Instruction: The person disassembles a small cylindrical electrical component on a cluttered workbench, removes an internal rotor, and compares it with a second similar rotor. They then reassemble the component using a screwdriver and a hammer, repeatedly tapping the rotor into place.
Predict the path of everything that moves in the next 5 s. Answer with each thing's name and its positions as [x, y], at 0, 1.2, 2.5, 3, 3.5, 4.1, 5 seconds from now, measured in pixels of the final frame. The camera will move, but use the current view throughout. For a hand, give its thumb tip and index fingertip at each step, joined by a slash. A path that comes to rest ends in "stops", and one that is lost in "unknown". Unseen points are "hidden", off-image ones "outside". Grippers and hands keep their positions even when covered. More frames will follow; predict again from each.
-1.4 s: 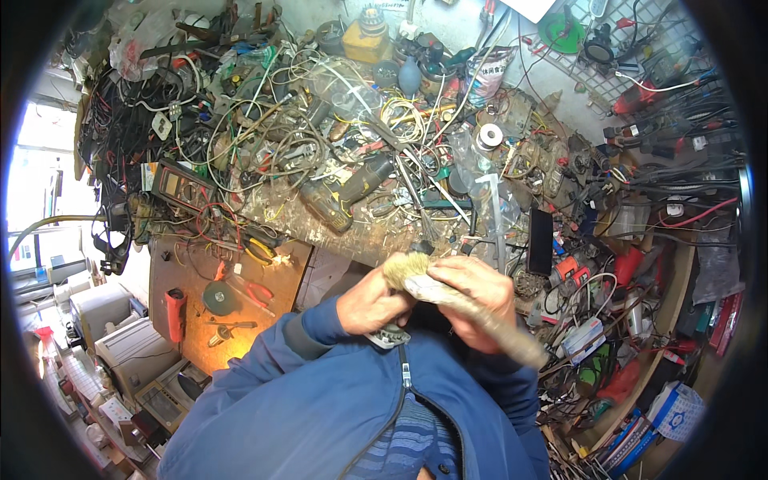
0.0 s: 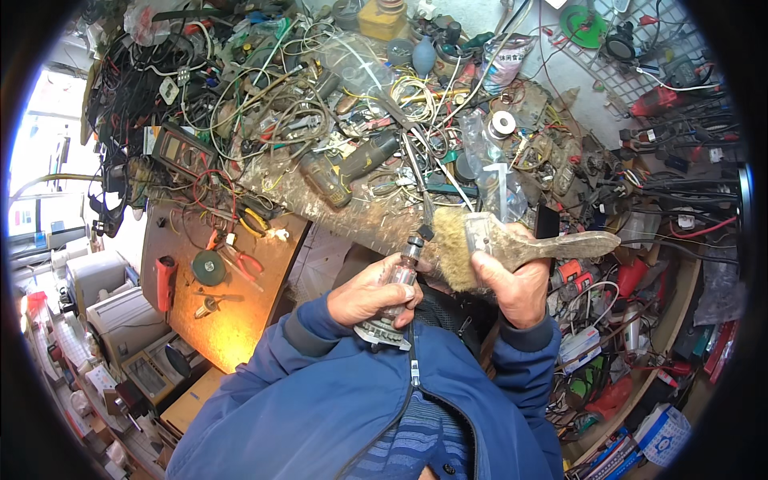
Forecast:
metal motor rotor with fan and end plate: [398, 288] [382, 295] [372, 308] [364, 292] [375, 296] [370, 290] [392, 268]
wide paintbrush with pale bristles: [510, 247] [500, 242] [446, 241] [486, 229] [470, 236] [478, 218] [480, 212]
left hand: [414, 290]/[426, 267] [380, 272]/[413, 265] [382, 297]/[401, 289] [365, 281]/[402, 271] [377, 286]/[404, 280] [366, 281]/[391, 272] [414, 250]/[426, 246]
right hand: [477, 256]/[485, 234] [470, 246]/[478, 231] [411, 267]/[413, 240] [454, 233]/[465, 213] [426, 246]/[437, 218] [450, 227]/[459, 218] [455, 289]/[454, 286]

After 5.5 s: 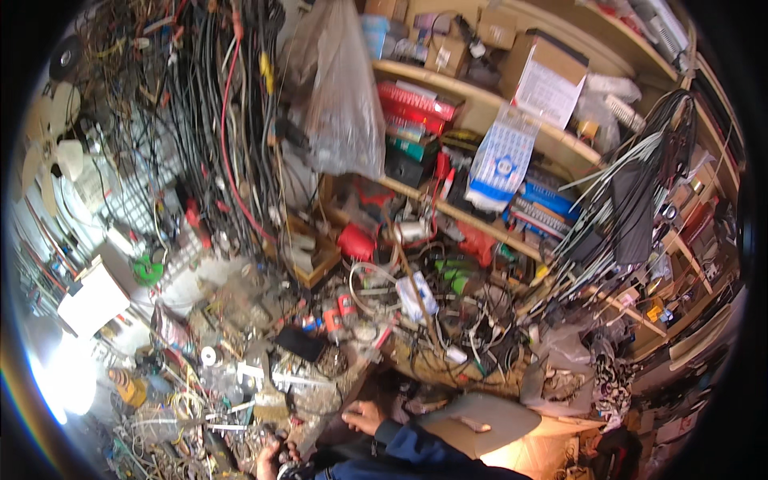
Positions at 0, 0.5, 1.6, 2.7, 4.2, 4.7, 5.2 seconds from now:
metal motor rotor with fan and end plate: [282, 456] [311, 423] [365, 405] [359, 403] outside outside outside
left hand: [274, 442]/[280, 435] [299, 406]/[307, 403] [378, 402]/[380, 397] [362, 398]/[371, 392] [278, 479]/[282, 466] outside outside
right hand: [342, 416]/[342, 415] [367, 381]/[367, 379] [368, 390]/[358, 385] [361, 369]/[365, 384] [307, 454]/[310, 454] outside outside

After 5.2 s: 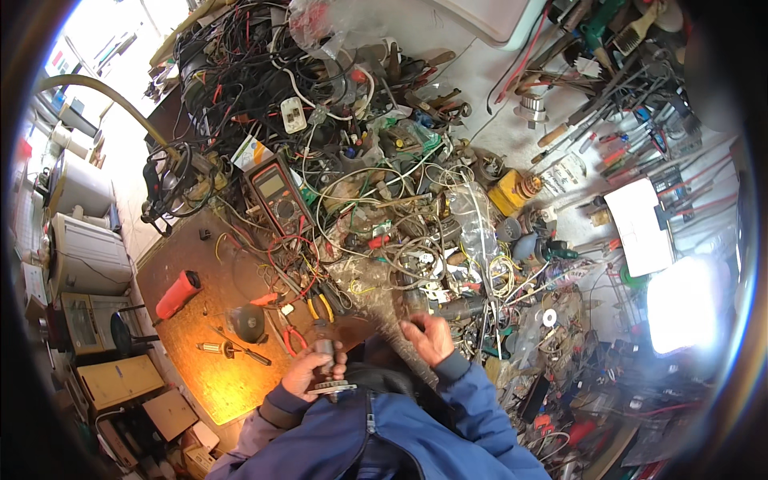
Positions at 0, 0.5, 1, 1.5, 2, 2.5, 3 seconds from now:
metal motor rotor with fan and end plate: [325, 355] [295, 344] [309, 350] [290, 405] [241, 431] [197, 438] [184, 434]
thin wooden-handled brush: hidden [411, 188] [464, 232] [327, 339] [240, 373] [196, 392] [202, 424]
left hand: [326, 357]/[337, 346] [298, 346]/[307, 328] [313, 350]/[322, 329] [281, 400]/[288, 380] [229, 428]/[244, 413] [195, 435]/[200, 433] [179, 431]/[191, 426]
right hand: [405, 325]/[406, 324] [419, 203]/[417, 195] [411, 237]/[410, 238] [292, 363]/[294, 358] [236, 400]/[233, 395] [192, 407]/[189, 403] [185, 405]/[176, 401]

